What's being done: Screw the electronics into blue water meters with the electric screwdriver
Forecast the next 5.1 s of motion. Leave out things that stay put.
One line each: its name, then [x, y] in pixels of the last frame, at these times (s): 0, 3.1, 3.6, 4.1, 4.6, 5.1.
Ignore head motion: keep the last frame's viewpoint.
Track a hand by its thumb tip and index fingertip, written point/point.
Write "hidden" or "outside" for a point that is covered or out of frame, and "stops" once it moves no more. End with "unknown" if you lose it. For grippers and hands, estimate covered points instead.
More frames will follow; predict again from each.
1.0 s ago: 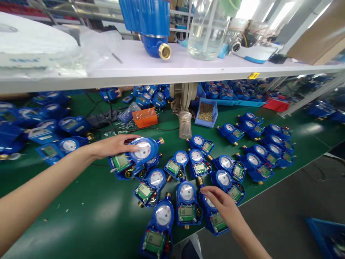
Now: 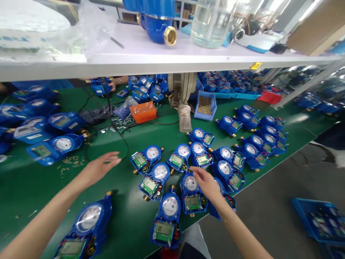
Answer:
blue water meter with exposed circuit board: [84, 230] [84, 230] [84, 230] [84, 230] [84, 230] [86, 238]

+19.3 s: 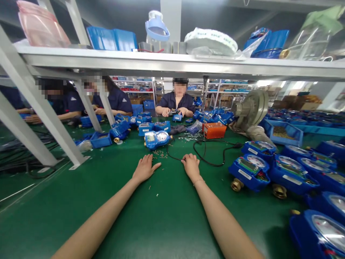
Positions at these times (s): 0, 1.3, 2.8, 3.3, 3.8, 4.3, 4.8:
silver and black electric screwdriver: hidden [186, 142] [189, 170] [183, 163] [179, 171] [188, 171] [191, 167]
left hand: [160, 163]/[152, 154] [182, 165]/[179, 154] unknown
right hand: [183, 160]/[183, 159] [190, 148]/[193, 144] [190, 153]/[200, 160] [177, 155]/[180, 153] [180, 159]/[178, 160] [193, 155]/[190, 158] [195, 155]/[192, 158]

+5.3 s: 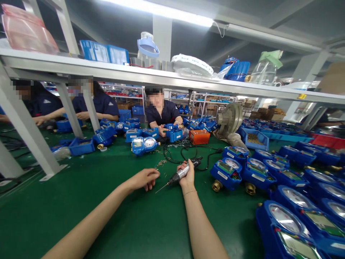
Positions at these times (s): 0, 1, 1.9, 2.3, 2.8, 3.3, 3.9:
silver and black electric screwdriver: [182, 172] [182, 171] [182, 176] [183, 155] [136, 152] [100, 162] [98, 174]
blue water meter with closed casing: [175, 134] [170, 135] [88, 238] [94, 251] outside outside outside
left hand: [160, 175]/[161, 175] [170, 132]/[168, 137] [90, 217]/[95, 226] [91, 226]/[110, 231] [89, 227]/[110, 225] outside/[62, 250] outside
right hand: [188, 159]/[187, 163] [188, 159]/[186, 162] [186, 159]/[184, 162] [201, 135]/[179, 140] [163, 132]/[128, 140] [123, 144]/[87, 159] [76, 179]/[91, 169]

